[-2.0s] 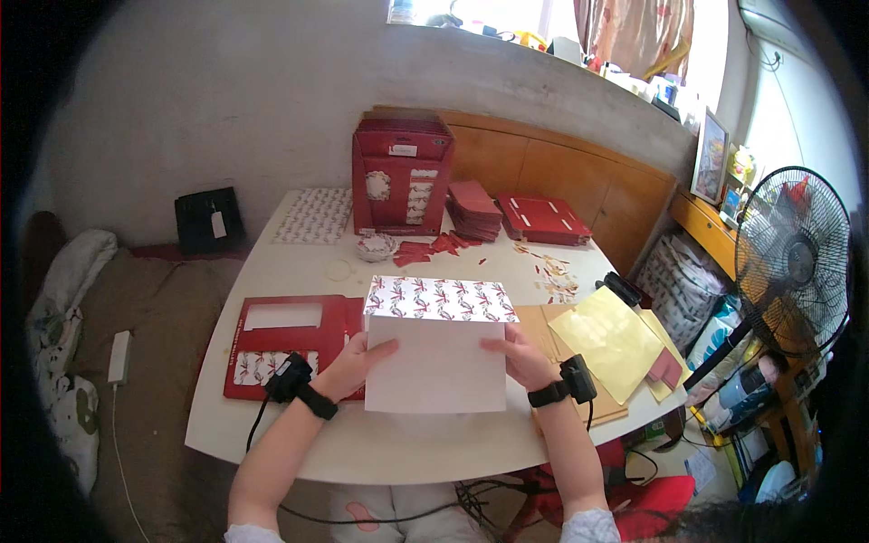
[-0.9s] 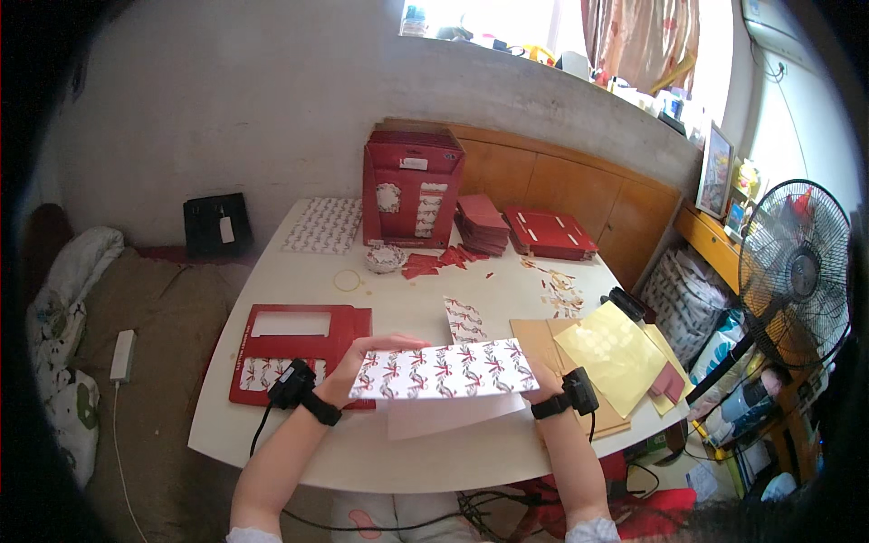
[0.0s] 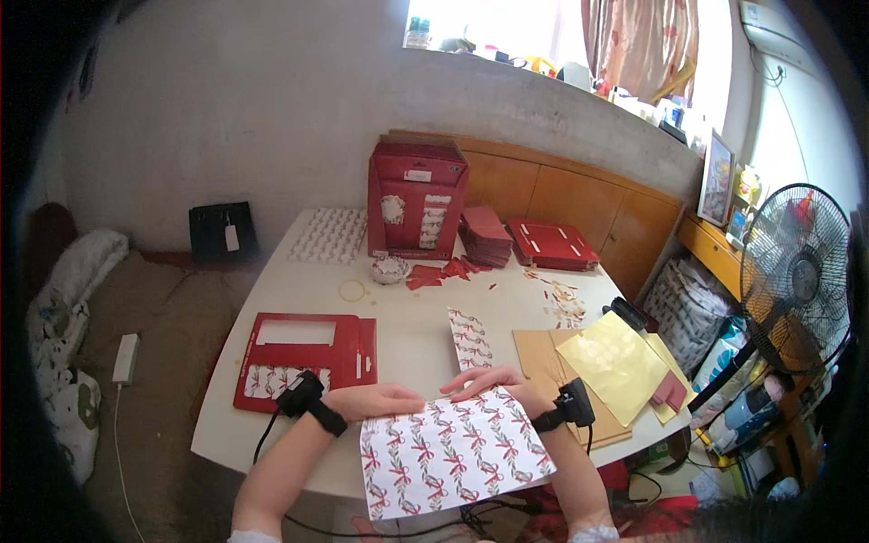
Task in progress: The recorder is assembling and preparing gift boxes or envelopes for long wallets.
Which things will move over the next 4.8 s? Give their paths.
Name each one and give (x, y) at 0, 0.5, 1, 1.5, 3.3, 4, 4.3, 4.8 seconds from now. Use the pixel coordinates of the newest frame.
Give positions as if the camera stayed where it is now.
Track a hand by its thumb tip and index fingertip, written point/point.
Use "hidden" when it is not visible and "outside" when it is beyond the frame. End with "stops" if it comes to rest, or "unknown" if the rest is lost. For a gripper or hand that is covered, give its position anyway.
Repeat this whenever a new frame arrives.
white sheet with red ribbon pattern: (455, 452) (456, 440) (441, 466) (435, 471) (458, 441) (460, 425) stops
left hand: (424, 406)/(428, 416) (430, 414)/(439, 408) (438, 406)/(443, 420) (433, 403)/(428, 421) (423, 402)/(419, 421) (407, 376)/(409, 394) stops
right hand: (479, 401)/(462, 399) (480, 367)/(472, 377) (453, 388)/(456, 405) (447, 395)/(450, 410) (485, 368)/(479, 375) (500, 349)/(492, 356) (501, 342)/(493, 349) (500, 349)/(493, 357)

